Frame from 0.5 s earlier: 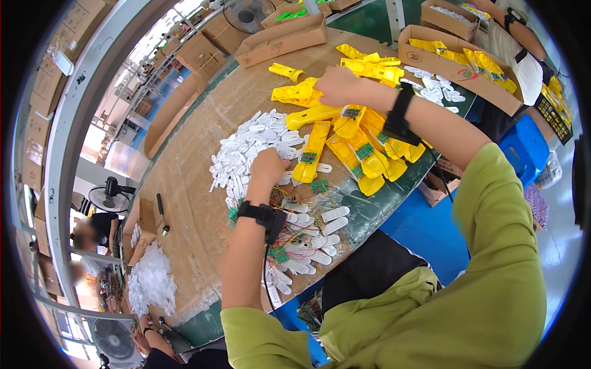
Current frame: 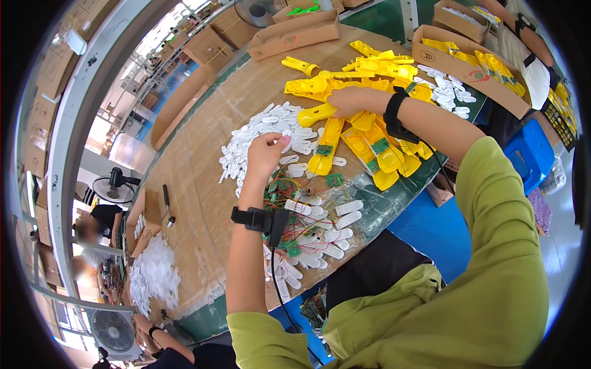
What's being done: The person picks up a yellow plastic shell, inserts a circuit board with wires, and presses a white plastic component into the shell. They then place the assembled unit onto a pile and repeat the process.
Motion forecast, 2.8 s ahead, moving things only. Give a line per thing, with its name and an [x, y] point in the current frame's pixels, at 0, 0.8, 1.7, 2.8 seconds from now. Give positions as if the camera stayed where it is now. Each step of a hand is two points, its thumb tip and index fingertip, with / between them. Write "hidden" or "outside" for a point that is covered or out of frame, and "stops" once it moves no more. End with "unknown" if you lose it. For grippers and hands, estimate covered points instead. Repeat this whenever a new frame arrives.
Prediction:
yellow plastic shell: [323, 112] [347, 228] [342, 281] [322, 276]
small white plastic piece: [278, 141] [310, 229] [312, 296] [304, 293]
left hand: [287, 140]/[283, 140] [291, 243]/[298, 226] [330, 306]/[321, 286] [316, 296]/[313, 283]
right hand: [335, 115]/[337, 105] [339, 197]/[339, 217] [314, 189]/[328, 177] [285, 158]/[284, 153]

